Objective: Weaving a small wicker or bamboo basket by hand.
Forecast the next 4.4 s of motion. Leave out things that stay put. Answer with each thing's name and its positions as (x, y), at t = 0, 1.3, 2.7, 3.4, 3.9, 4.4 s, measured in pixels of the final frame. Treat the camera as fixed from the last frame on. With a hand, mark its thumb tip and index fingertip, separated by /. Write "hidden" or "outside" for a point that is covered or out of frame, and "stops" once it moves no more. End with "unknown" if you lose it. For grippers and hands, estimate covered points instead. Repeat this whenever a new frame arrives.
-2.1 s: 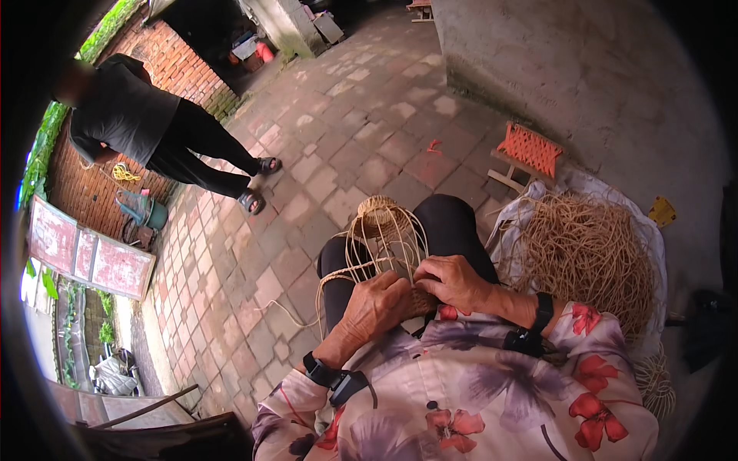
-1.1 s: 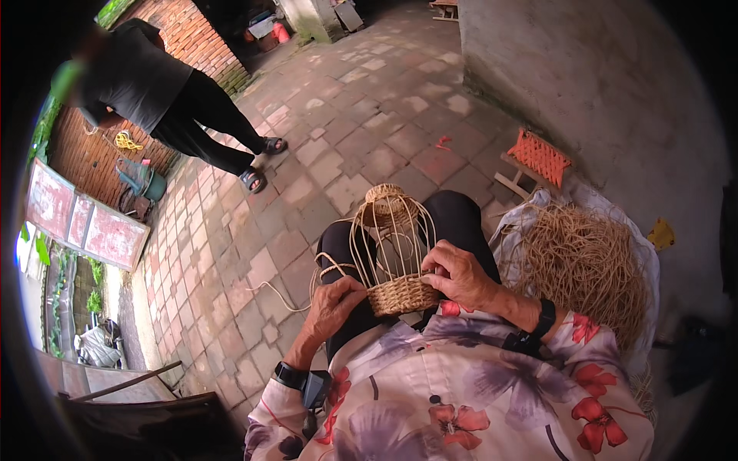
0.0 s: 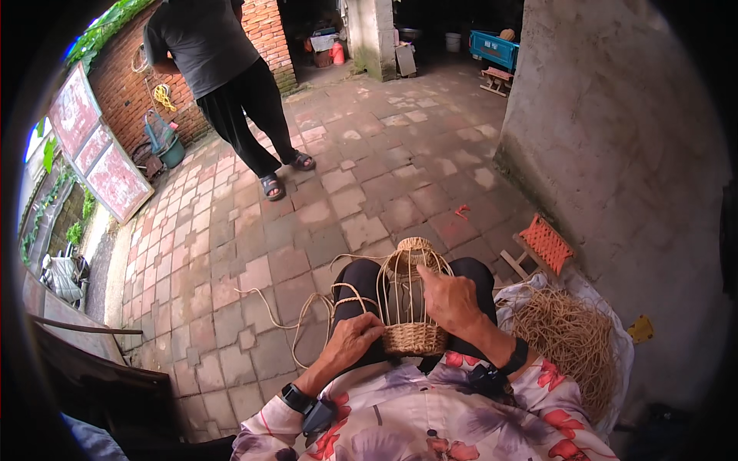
long straw weaving cord: (351, 300) (348, 299) (345, 297) (346, 296) (347, 294) (326, 306)
left hand: (380, 330)/(379, 330) (375, 328)/(372, 328) (366, 329)/(364, 331) stops
right hand: (427, 287)/(421, 267) (426, 329)/(419, 311) (439, 291)/(433, 274) (434, 334)/(422, 325) (453, 271)/(445, 266) (444, 334)/(438, 332)

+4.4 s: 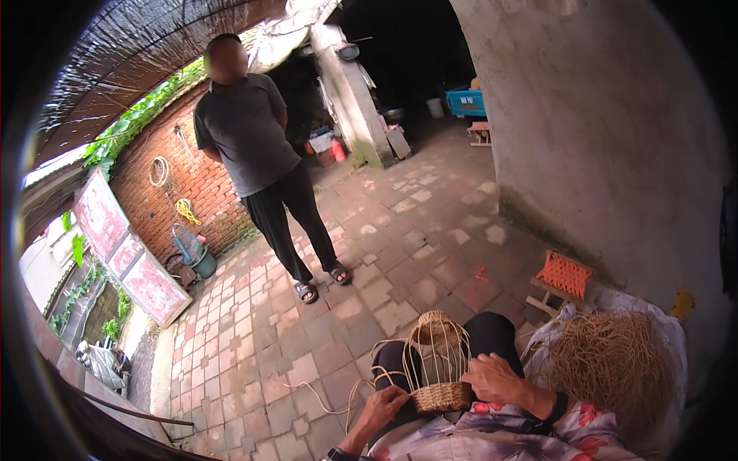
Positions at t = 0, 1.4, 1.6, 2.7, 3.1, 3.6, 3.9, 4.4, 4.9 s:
long straw weaving cord: (367, 383) (377, 375) (374, 376) (374, 374) (376, 373) (375, 372) (376, 376) (379, 371) (379, 379)
left hand: (405, 395)/(405, 397) (410, 395)/(413, 392) (412, 394)/(414, 394) (420, 387)/(420, 390) (422, 388)/(420, 391) (421, 387)/(419, 390) (422, 390)/(420, 393) (414, 391)/(412, 390) (405, 389)/(403, 390)
right hand: (475, 385)/(470, 385) (454, 355)/(459, 328) (457, 355)/(460, 327) (462, 355)/(464, 332) (462, 356)/(465, 332) (461, 356)/(464, 330) (465, 359)/(466, 334) (461, 343)/(466, 319) (449, 365)/(450, 350)

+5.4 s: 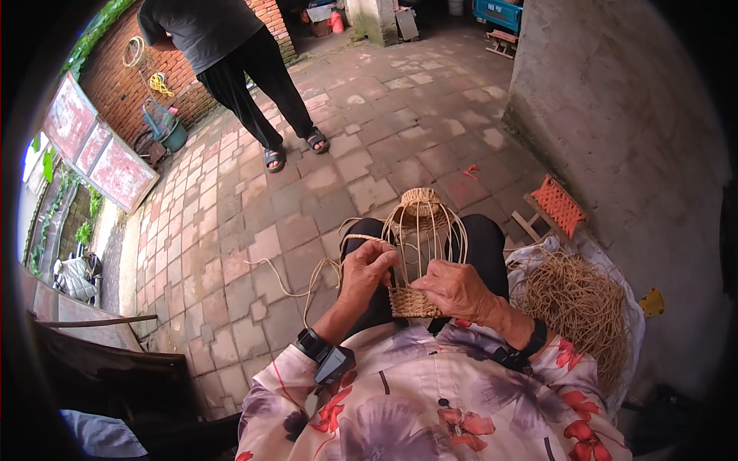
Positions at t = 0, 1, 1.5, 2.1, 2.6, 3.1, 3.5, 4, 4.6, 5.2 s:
long straw weaving cord: (354, 237) (350, 270) (352, 282) (349, 260) (354, 259) (326, 301) (360, 274) (350, 277) (363, 248) (338, 305)
left hand: (393, 251)/(392, 254) (327, 281)/(331, 275) (345, 269)/(345, 262) (410, 263)/(415, 246) (409, 259)/(406, 232) (289, 288)/(293, 282) (361, 266)/(365, 267) (380, 282)/(390, 289) (406, 267)/(401, 251) (320, 298)/(322, 301)
right hand: (427, 294)/(420, 288) (445, 242)/(439, 221) (452, 247)/(444, 231) (447, 249)/(441, 234) (454, 248)/(452, 232) (458, 238)/(459, 222) (435, 241)/(441, 216) (460, 243)/(465, 223) (460, 246)/(464, 225) (461, 241)/(464, 219)

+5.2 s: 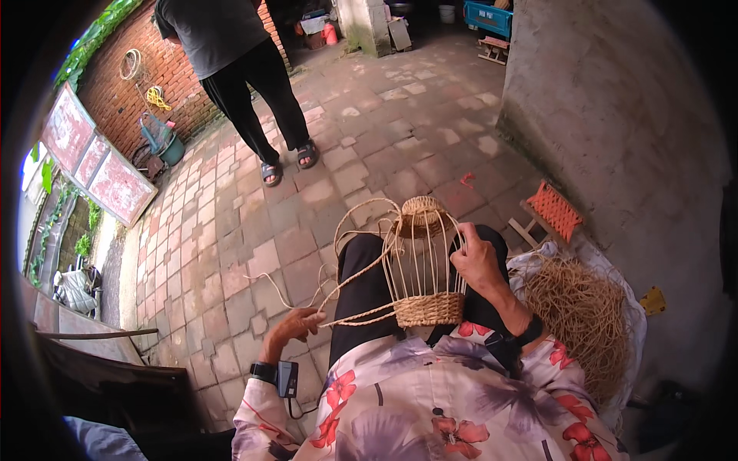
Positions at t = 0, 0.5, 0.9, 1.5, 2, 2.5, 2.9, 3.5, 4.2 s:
long straw weaving cord: (337, 318) (310, 316) stops
left hand: (319, 312)/(321, 315) (400, 233)/(398, 215) (407, 246)/(409, 237) (407, 276)/(408, 266) (397, 203)/(396, 191) (404, 280)/(404, 269) (402, 311)/(408, 294) stops
right hand: (456, 251)/(459, 229) (443, 262)/(452, 239) (451, 260)/(455, 242) (451, 263)/(455, 245) (449, 264)/(452, 246) (448, 263)/(450, 246) (448, 265)/(450, 248) (447, 264)/(449, 248) (427, 267)/(420, 257)

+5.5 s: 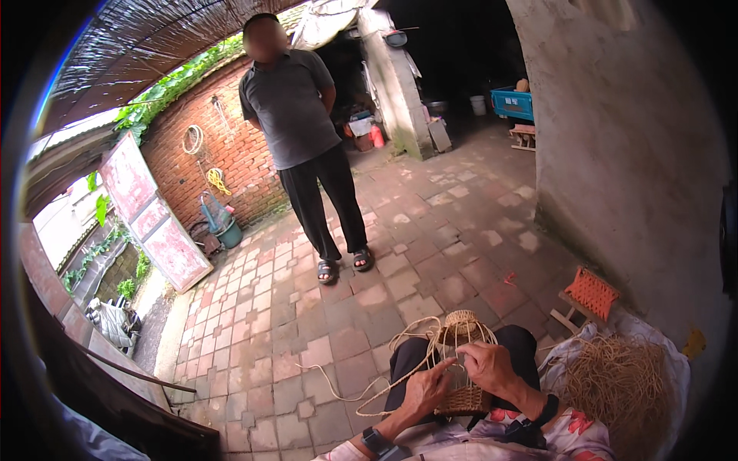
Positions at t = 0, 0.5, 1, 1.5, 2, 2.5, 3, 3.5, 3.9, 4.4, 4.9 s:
long straw weaving cord: (364, 405) (364, 405) (364, 405) (365, 403) (362, 403) (386, 382) (413, 402) (384, 391) (385, 389) (483, 365) (415, 362)
right hand: (466, 356)/(461, 352) (468, 346)/(463, 342) (462, 353)/(457, 351) (464, 379)/(459, 383) (462, 386)/(460, 384) (492, 348)/(488, 352) (453, 406)/(423, 380) (487, 357)/(489, 362) (490, 356)/(493, 356) (506, 346)/(511, 336) (506, 339)/(507, 333)

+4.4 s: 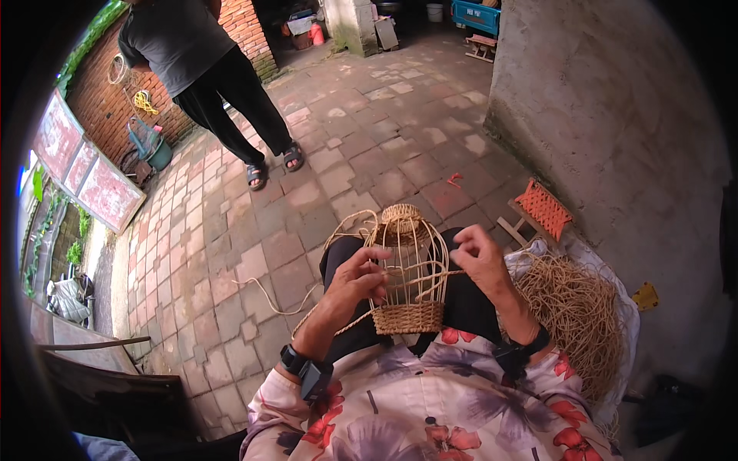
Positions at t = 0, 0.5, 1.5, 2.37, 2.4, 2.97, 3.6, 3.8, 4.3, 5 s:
long straw weaving cord: (429, 277) (350, 270) (333, 290) (336, 289) (337, 293) (338, 288) (422, 282) (429, 282) (413, 282) (417, 274)
left hand: (385, 277)/(391, 260) (319, 268)/(330, 271) (389, 280)/(391, 277) (385, 272)/(380, 269) (385, 274)/(380, 270) (392, 279)/(386, 266) (393, 280)/(401, 275) (393, 281)/(400, 277) (394, 281)/(398, 278) (405, 277)/(395, 280)
right hand: (455, 255)/(460, 243) (456, 248)/(458, 240) (373, 268)/(374, 261) (404, 273)/(388, 240) (405, 274)/(388, 242) (397, 277)/(376, 247) (466, 281)/(475, 278) (478, 277)/(477, 279) (436, 289)/(438, 282) (436, 279)/(430, 267)

